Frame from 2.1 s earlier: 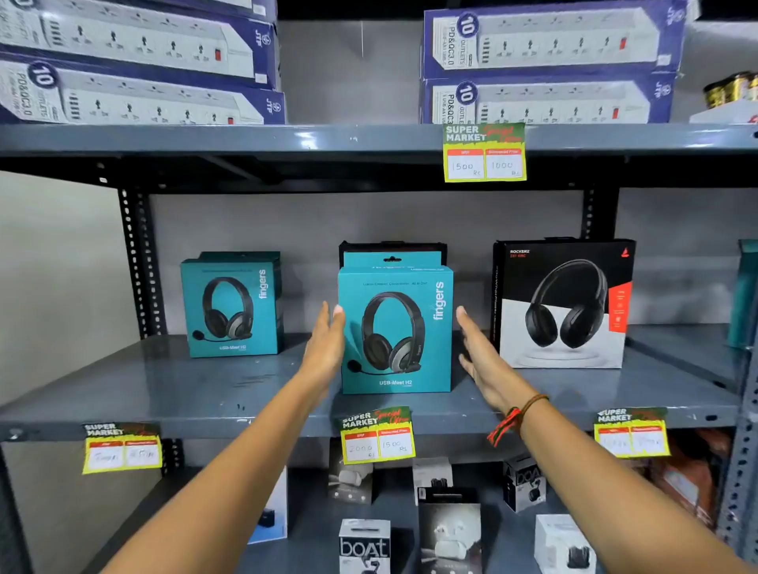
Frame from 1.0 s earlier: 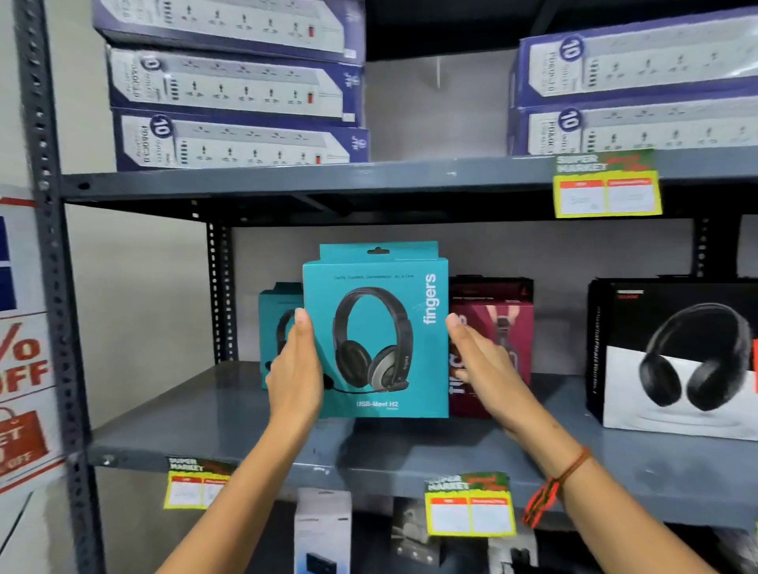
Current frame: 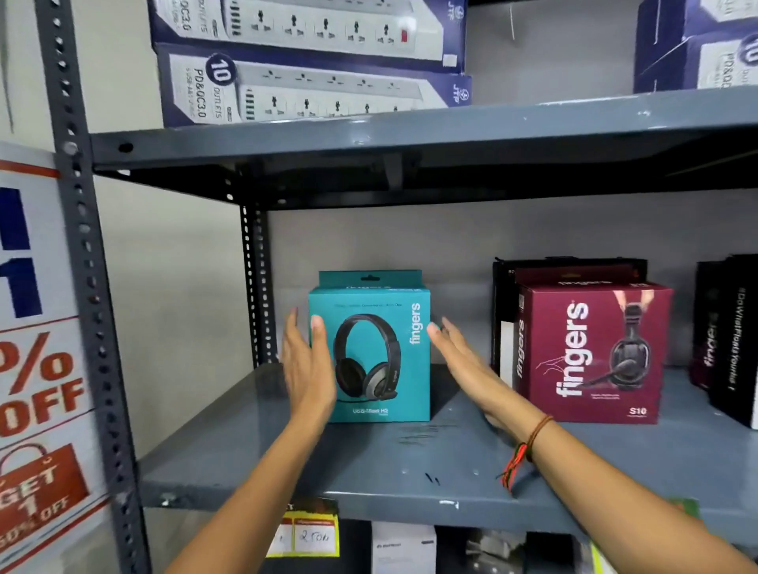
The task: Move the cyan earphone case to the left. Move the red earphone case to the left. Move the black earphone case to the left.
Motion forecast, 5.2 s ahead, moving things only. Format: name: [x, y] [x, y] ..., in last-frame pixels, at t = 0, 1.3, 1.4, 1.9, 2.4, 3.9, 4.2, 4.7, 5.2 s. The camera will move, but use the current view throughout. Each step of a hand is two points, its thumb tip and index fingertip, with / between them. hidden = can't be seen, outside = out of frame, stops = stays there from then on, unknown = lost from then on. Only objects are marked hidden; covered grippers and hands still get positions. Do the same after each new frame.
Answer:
dark red Fingers S10 headset box: [596, 354] [629, 324] [637, 321] [529, 359] [465, 386] [720, 378] stops
black and white Rockerz headphone box: [737, 340] [737, 340] [737, 340] [737, 340] [737, 340] outside [757, 329] [614, 333] [590, 341]
left hand: [319, 308]/[297, 300] [596, 270]/[629, 288] [601, 271]/[639, 294] [464, 316]/[507, 314] [395, 349]/[385, 318] outside/[715, 306] [751, 278]/[726, 305] [588, 293]/[548, 301] [542, 291]/[510, 309]
right hand: [431, 320]/[442, 310] outside/[709, 286] outside/[716, 281] [624, 313]/[577, 307] [559, 338]/[515, 326] outside outside outside/[735, 287] [726, 297]/[672, 295]

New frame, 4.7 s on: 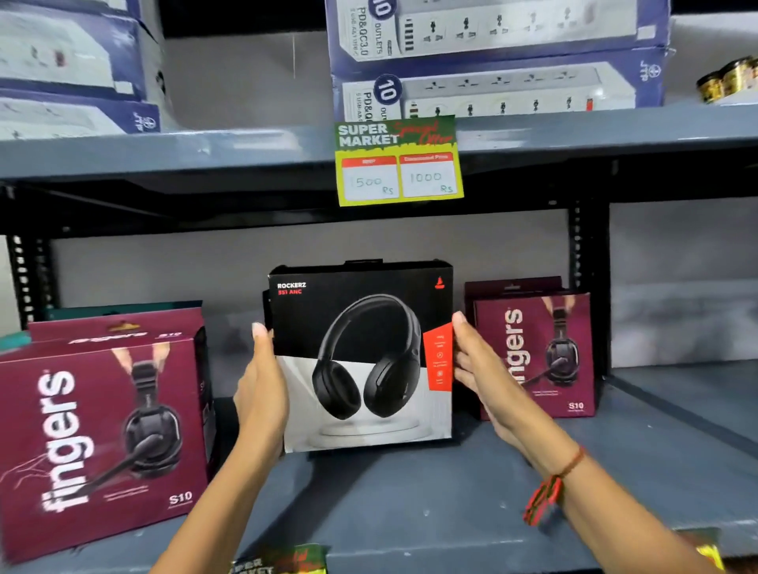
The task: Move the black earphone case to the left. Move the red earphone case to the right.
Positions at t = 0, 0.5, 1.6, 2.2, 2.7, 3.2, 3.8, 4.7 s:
dark red Fingers S10 headset box: [101, 447] [101, 447] [120, 434] [159, 396] [434, 336] [572, 380] [551, 375] [541, 372]
black and white Rockerz headphone box: [362, 357] [330, 366] stops
left hand: [253, 326]/[281, 329] [240, 323]/[263, 338] outside/[32, 425] outside/[80, 393] [327, 319]/[371, 355] [503, 345]/[499, 349] [527, 395]/[494, 347] [542, 416]/[497, 373]
right hand: [453, 316]/[439, 309] [400, 323]/[406, 318] [165, 378]/[187, 366] [218, 341]/[234, 328] [538, 289]/[504, 286] [658, 333]/[615, 332] [588, 417]/[586, 347] [579, 411]/[562, 378]

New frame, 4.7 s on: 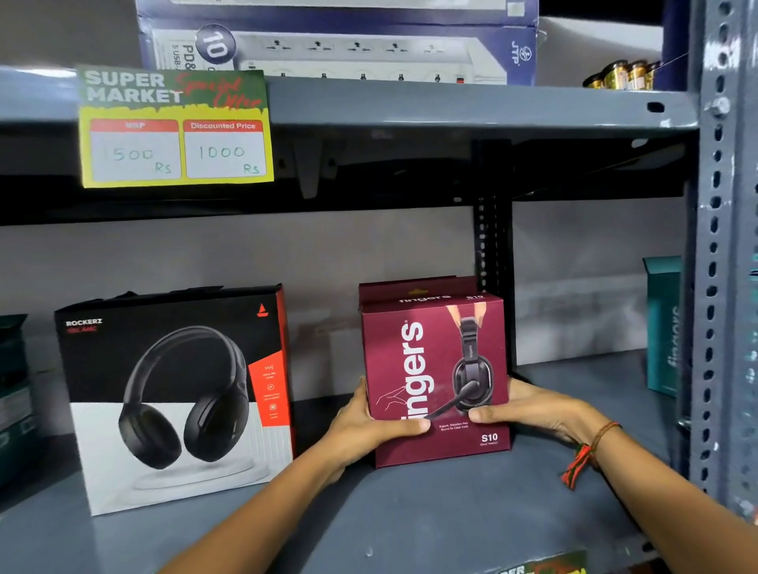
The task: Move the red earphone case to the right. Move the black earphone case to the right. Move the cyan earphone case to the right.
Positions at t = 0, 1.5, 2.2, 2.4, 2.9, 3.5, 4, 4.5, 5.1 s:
dark red Fingers S10 headset box: [437, 381] [413, 401] stops
black and white Rockerz headphone box: [178, 400] [192, 402] [194, 398] [192, 398] [185, 411] [158, 418] stops
left hand: [429, 434]/[394, 384] [127, 454]/[96, 390] [143, 446]/[144, 413] [144, 443]/[135, 420] [137, 460]/[129, 437] outside outside outside outside
right hand: [470, 424]/[456, 387] [207, 385]/[256, 359] [225, 416]/[247, 386] [231, 416]/[247, 388] [223, 429]/[250, 411] outside/[101, 258] outside outside outside

